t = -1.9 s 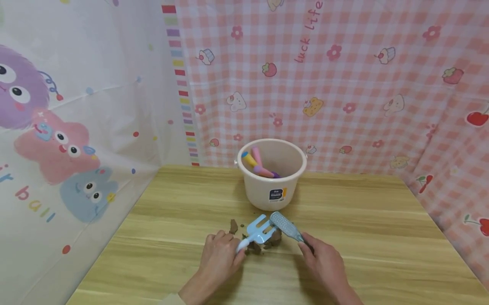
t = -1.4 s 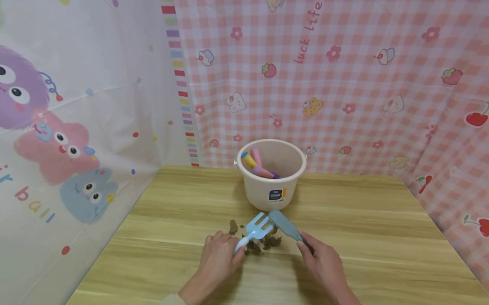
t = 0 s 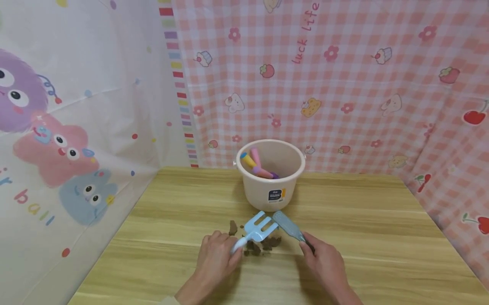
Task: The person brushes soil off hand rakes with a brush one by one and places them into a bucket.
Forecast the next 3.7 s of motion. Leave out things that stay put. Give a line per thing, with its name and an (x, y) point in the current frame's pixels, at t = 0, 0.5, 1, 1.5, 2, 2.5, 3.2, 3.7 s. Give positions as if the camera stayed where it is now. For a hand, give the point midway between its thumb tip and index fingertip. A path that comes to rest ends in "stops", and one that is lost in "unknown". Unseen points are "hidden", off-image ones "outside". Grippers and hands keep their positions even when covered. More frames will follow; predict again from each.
light blue hand rake: (248, 237) (250, 238) (247, 241) (251, 243) (240, 210) (257, 169) (257, 165) (271, 167)
blue-gray cleaning brush: (296, 232) (286, 232) (304, 223) (289, 233) (308, 230) (312, 225) (331, 212) (332, 220)
left hand: (239, 243) (244, 245) (243, 246) (246, 246) (237, 218) (254, 180) (252, 174) (266, 173)
right hand: (296, 234) (290, 231) (299, 225) (292, 231) (308, 229) (312, 226) (329, 213) (330, 220)

